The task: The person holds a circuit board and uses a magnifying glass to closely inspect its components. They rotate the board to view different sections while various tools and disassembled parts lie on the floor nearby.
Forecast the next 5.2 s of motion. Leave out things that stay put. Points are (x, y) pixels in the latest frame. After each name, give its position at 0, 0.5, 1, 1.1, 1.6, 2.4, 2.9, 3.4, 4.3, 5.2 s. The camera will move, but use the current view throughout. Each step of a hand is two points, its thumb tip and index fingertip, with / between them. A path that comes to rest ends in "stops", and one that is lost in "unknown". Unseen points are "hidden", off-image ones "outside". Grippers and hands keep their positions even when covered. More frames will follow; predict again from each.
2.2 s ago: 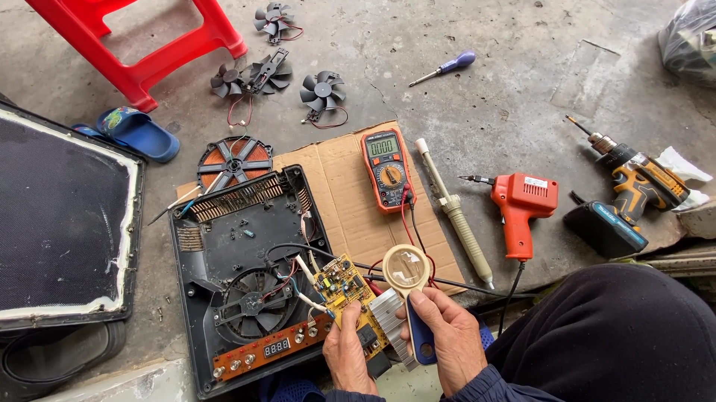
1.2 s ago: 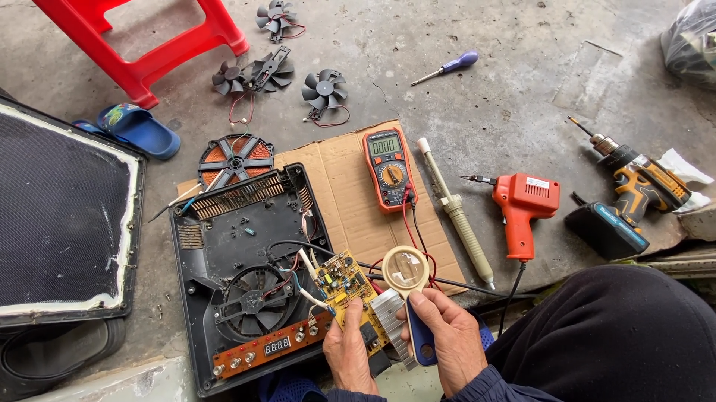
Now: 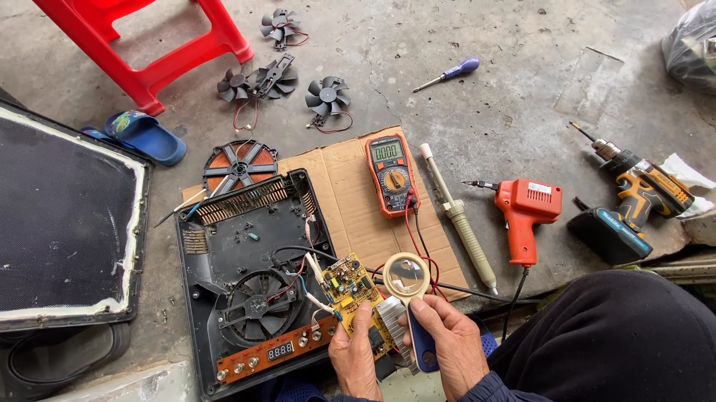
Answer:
magnifying glass with blue handle: (409, 286) (407, 287) (406, 287) (406, 287) (405, 288) (405, 289) (406, 289) (405, 290) (404, 288) (381, 303)
right hand: (414, 302)/(405, 308) (412, 302)/(402, 307) (412, 302)/(402, 311) (411, 302)/(402, 310) (411, 303)/(401, 310) (410, 303)/(401, 310) (411, 303)/(401, 308) (409, 303)/(400, 308) (409, 302)/(400, 306) (394, 314)/(381, 322)

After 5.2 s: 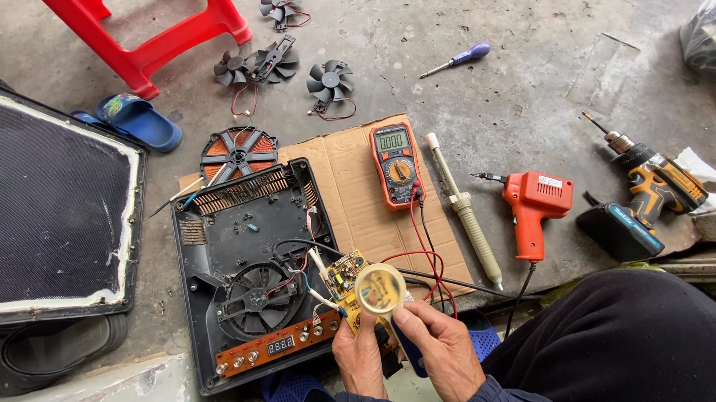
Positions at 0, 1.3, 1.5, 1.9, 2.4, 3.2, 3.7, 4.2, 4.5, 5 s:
yellow circuit board with heat sink: (356, 299) (357, 278) stops
magnifying glass with blue handle: (385, 300) (370, 314) stops
left hand: (369, 301)/(367, 296) (378, 298)/(379, 293) stops
right hand: (398, 313)/(385, 320) (382, 328)/(367, 326) stops

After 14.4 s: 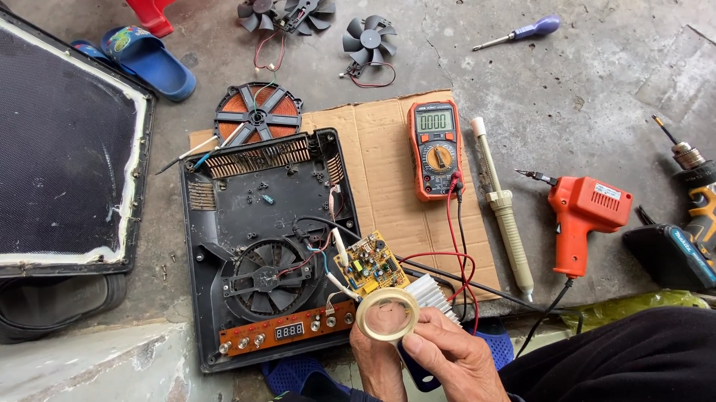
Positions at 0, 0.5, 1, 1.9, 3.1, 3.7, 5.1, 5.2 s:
magnifying glass with blue handle: (392, 324) (394, 321) (392, 320) (459, 286) (431, 300) stops
right hand: (406, 344)/(386, 331) (408, 342)/(389, 322) (408, 342)/(390, 326) (459, 305)/(444, 312) (436, 317)/(419, 320) stops

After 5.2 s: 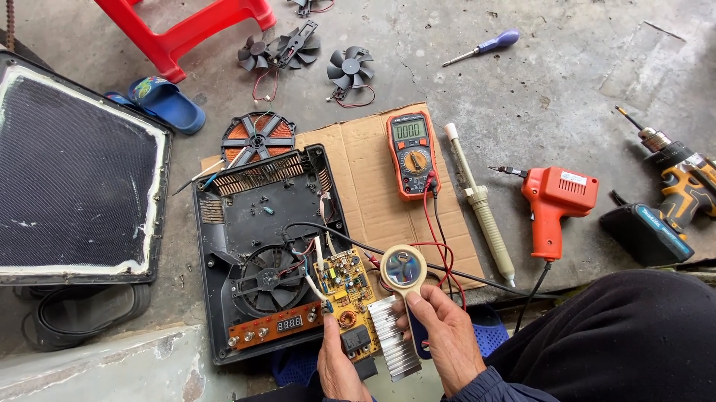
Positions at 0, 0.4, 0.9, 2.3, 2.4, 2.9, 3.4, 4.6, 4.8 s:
yellow circuit board with heat sink: (360, 312) (361, 311) (361, 310) (361, 311) (361, 311) (361, 311) (360, 288) stops
magnifying glass with blue handle: (406, 279) (406, 279) (406, 279) (408, 280) (407, 280) (403, 280) (355, 324) stops
left hand: (327, 316)/(343, 317) (327, 316)/(342, 317) (327, 316)/(341, 318) (327, 317)/(345, 317) (327, 316)/(345, 317) (327, 316)/(346, 313) (339, 319)/(361, 317) stops
right hand: (410, 293)/(398, 298) (410, 293)/(398, 297) (410, 294)/(398, 297) (410, 294)/(398, 298) (410, 294)/(398, 298) (407, 300)/(392, 301) (366, 340)/(350, 337) stops

